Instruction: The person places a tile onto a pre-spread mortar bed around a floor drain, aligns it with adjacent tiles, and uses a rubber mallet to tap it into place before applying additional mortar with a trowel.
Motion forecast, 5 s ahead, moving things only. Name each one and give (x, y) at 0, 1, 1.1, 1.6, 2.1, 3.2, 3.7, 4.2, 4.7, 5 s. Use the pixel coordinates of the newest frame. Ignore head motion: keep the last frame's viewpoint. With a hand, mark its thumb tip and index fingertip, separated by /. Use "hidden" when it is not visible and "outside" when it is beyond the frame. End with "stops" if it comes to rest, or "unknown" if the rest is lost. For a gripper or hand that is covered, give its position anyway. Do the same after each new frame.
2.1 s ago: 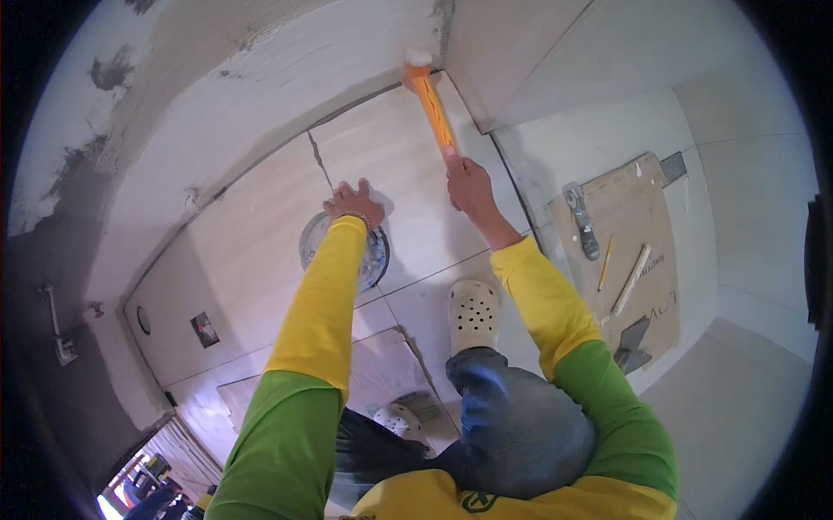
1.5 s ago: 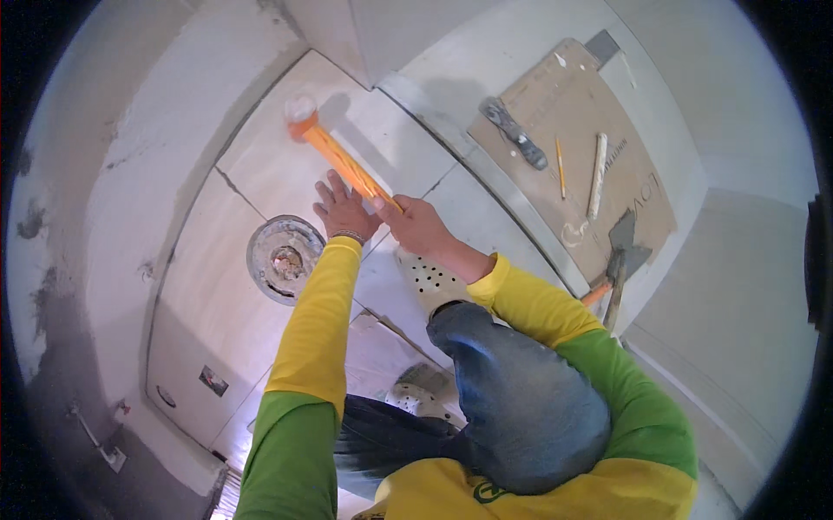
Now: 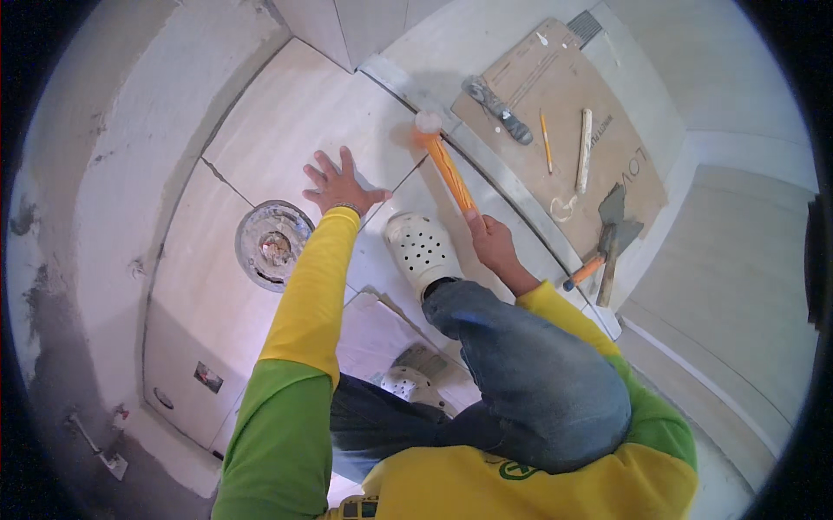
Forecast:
orange-handled rubber mallet: (445, 166) (431, 145) (422, 138) (392, 161) (332, 152) (267, 154) (366, 169) (338, 201) (371, 177) (397, 164)
left hand: (386, 194)/(341, 147) (316, 227)/(304, 196) (315, 226)/(305, 197) (363, 256)/(345, 228) (375, 266)/(351, 239) (287, 196)/(263, 182) (358, 229)/(342, 204) (370, 267)/(353, 236) (385, 262)/(360, 232) (397, 254)/(366, 228)
right hand: (467, 212)/(474, 232) (462, 196)/(472, 219) (452, 187)/(461, 210) (429, 192)/(449, 213) (372, 174)/(396, 190) (313, 164)/(341, 177) (397, 211)/(409, 228) (373, 230)/(394, 233) (404, 220)/(416, 227) (425, 211)/(436, 225)

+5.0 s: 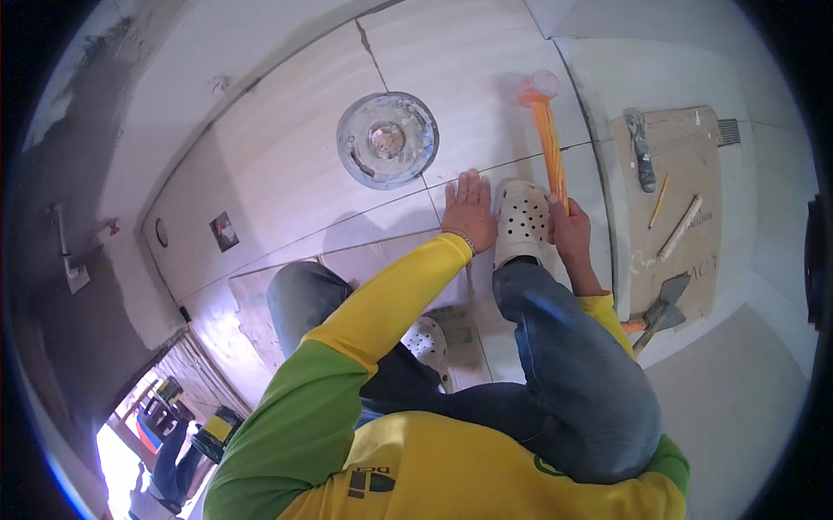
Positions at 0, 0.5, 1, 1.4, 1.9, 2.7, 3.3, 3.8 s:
orange-handled rubber mallet: (548, 138) (537, 136) (523, 135) (529, 134) (527, 135) (517, 141) (512, 143) (526, 147)
right hand: (549, 192)/(547, 211) (543, 191)/(544, 212) (528, 186)/(532, 206) (532, 182)/(534, 201) (532, 184)/(535, 204) (524, 189)/(527, 208) (520, 190)/(524, 209) (529, 200)/(531, 211)

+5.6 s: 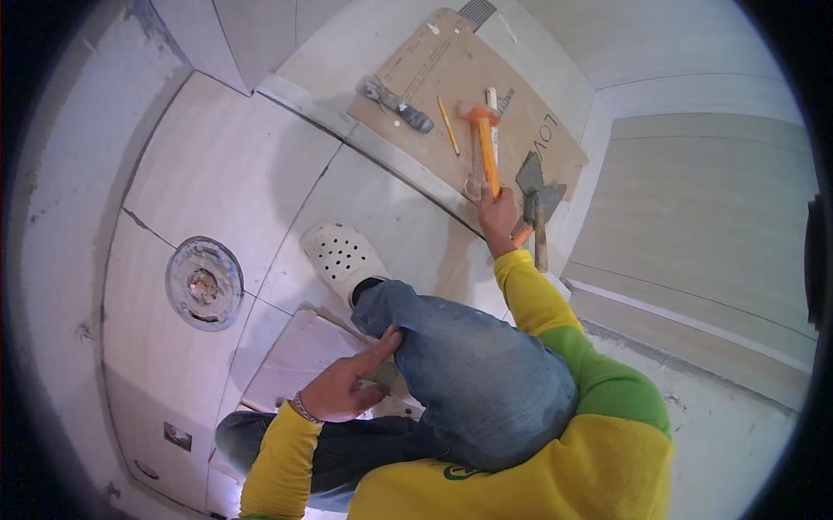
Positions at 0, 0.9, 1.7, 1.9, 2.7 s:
pointed trowel with wooden handle: (538, 208) (538, 208) (560, 196) (551, 182) (172, 174)
left hand: (378, 389)/(396, 331) (384, 385)/(395, 330) (387, 379)/(397, 325) (394, 375)/(403, 322) (247, 343)/(206, 295)
right hand: (485, 180)/(496, 190) (490, 169)/(498, 179) (545, 202)/(546, 215) (546, 188)/(539, 200) (266, 154)/(278, 159)

